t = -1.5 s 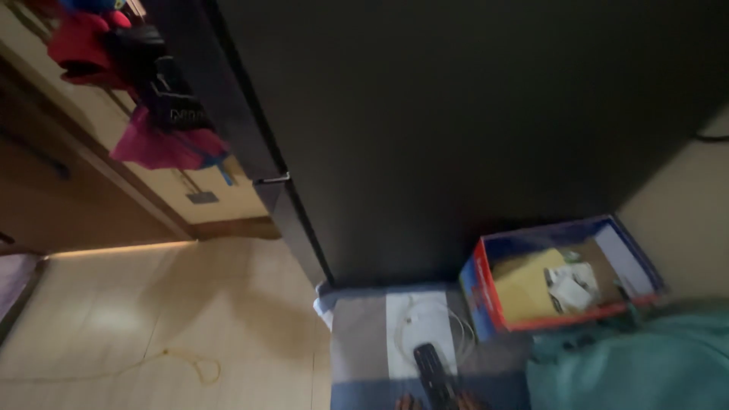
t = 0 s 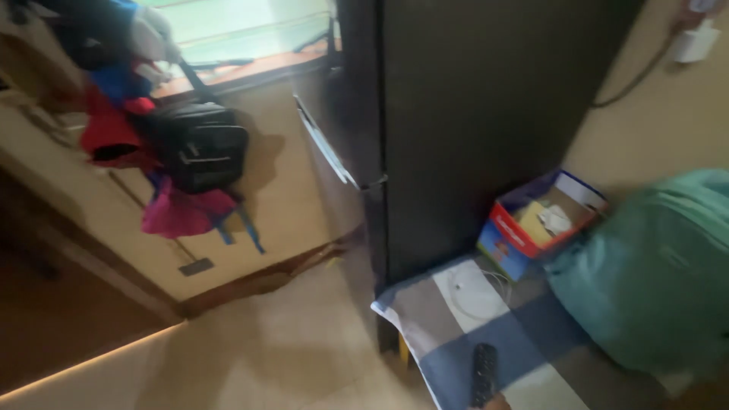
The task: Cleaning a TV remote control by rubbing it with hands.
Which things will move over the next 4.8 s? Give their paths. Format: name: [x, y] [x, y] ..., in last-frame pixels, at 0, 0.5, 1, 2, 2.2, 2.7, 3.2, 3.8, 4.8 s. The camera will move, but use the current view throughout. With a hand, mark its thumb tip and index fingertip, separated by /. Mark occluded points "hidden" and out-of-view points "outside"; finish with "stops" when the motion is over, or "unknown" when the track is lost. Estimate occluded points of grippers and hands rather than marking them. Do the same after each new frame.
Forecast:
black TV remote control: hidden hidden [517, 357] [506, 368] [501, 338] [545, 352] [542, 344] [561, 351] [533, 322]

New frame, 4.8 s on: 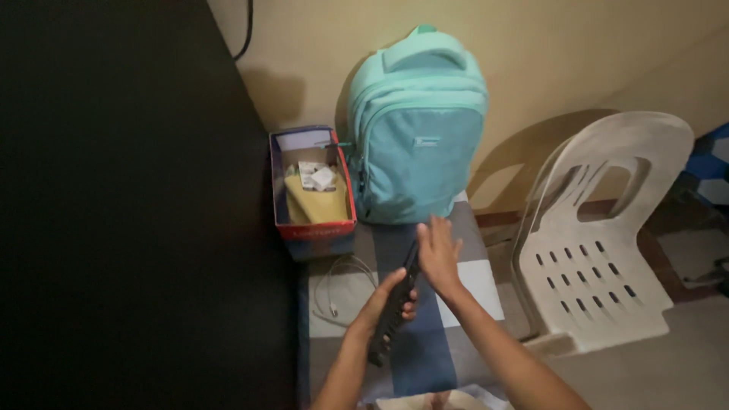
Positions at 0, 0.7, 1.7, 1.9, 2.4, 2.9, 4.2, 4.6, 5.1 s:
black TV remote control: [398, 301] [374, 368] outside outside outside outside [531, 382] [474, 304] [442, 307]
left hand: [400, 269]/[411, 284] [369, 321]/[401, 324] outside outside unknown
right hand: [419, 231]/[429, 213] [382, 306]/[405, 274] outside unknown

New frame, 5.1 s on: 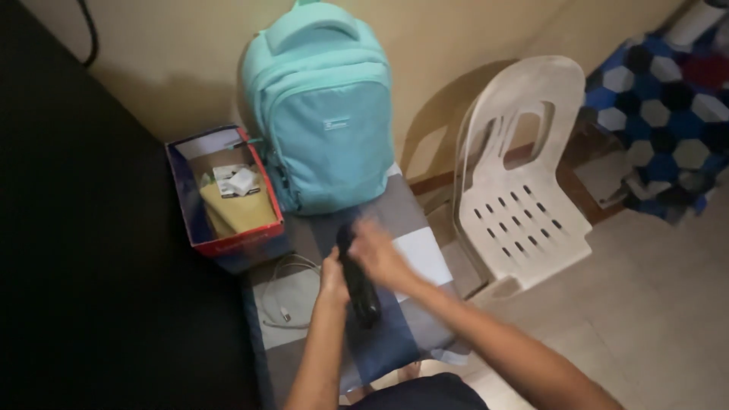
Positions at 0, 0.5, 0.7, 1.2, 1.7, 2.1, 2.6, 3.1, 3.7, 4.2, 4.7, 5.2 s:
black TV remote control: [358, 274] [354, 286] [340, 288] [323, 275] [352, 302] [366, 290] [368, 257] [383, 267] [406, 293] [404, 285] [386, 270] [379, 273]
left hand: [338, 247]/[359, 246] [351, 241]/[375, 248] [326, 248]/[345, 250] [297, 252]/[329, 252] [328, 262]/[356, 251] [343, 253]/[377, 260] [338, 235]/[371, 237] [357, 241]/[395, 249] [387, 251]/[412, 270] [408, 276]/[407, 259] [399, 269]/[394, 258] [391, 275]/[384, 250]
right hand: [356, 248]/[355, 232] [362, 222]/[365, 204] [363, 225]/[366, 211] [296, 329]/[292, 289] [322, 271]/[324, 232] [390, 216]/[389, 205] [348, 302]/[354, 256] [407, 249]/[415, 217] [400, 238]/[410, 207] [430, 216]/[398, 231] [372, 269]/[376, 254] [386, 245]/[375, 242]

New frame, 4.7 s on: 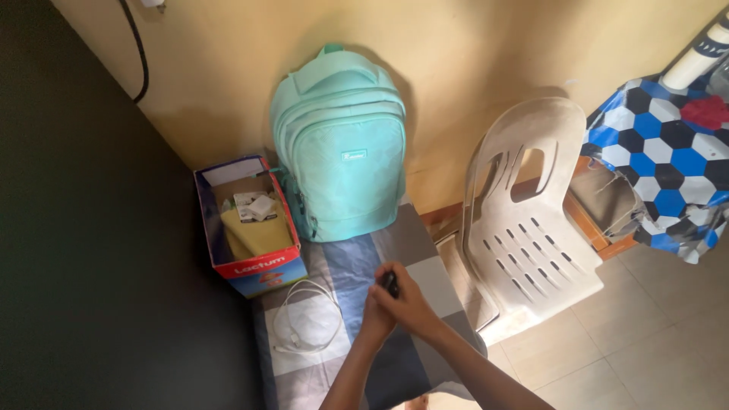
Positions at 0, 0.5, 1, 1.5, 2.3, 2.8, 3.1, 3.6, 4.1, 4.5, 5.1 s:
black TV remote control: [388, 289] [382, 293] [391, 299] [413, 309] [371, 283] [351, 275] [382, 272] [375, 271] [412, 286] [418, 284] [429, 282]
left hand: [401, 288]/[397, 277] [394, 294]/[387, 270] [399, 299]/[390, 279] [403, 331]/[395, 317] [356, 275]/[355, 277] [315, 271]/[320, 278] [349, 264]/[352, 269] [327, 271]/[330, 272] [378, 296]/[380, 284] [403, 309]/[404, 284] [411, 311]/[413, 281]
right hand: [374, 289]/[378, 275] [385, 267]/[376, 264] [395, 271]/[391, 276] [436, 280]/[430, 285] [358, 303]/[352, 277] [396, 290]/[403, 250] [363, 306]/[359, 267] [396, 279]/[379, 261] [439, 264]/[437, 253] [411, 275]/[404, 252] [421, 274]/[418, 244]

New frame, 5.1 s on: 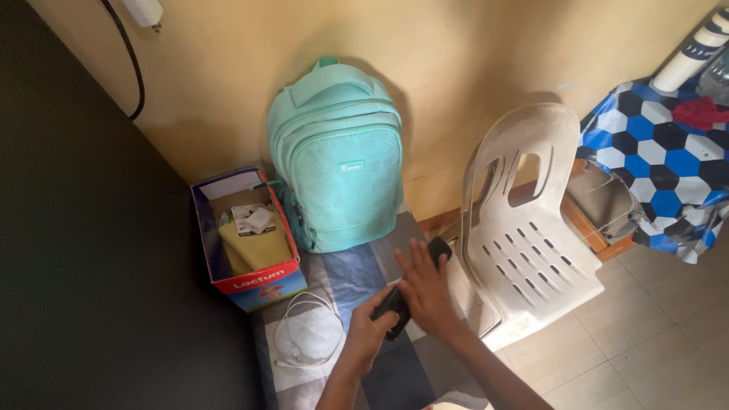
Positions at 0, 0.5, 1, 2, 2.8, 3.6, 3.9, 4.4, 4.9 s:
black TV remote control: [413, 287] [415, 290] [413, 297] [424, 301] [417, 300] [419, 310] [416, 305] [418, 306] [424, 305]
left hand: [394, 316]/[398, 286] [396, 315]/[400, 289] [392, 320]/[398, 294] [410, 320]/[413, 292] [387, 321]/[395, 298] [389, 332]/[398, 308] [396, 319]/[405, 299] [386, 331]/[395, 306] [403, 322]/[408, 302]
right hand: [405, 278]/[403, 249] [421, 280]/[421, 251] [417, 285]/[409, 270] [445, 271]/[432, 268] [458, 261]/[440, 261] [452, 275]/[438, 273] [433, 293]/[419, 279] [452, 266]/[442, 268] [416, 308]/[403, 293]

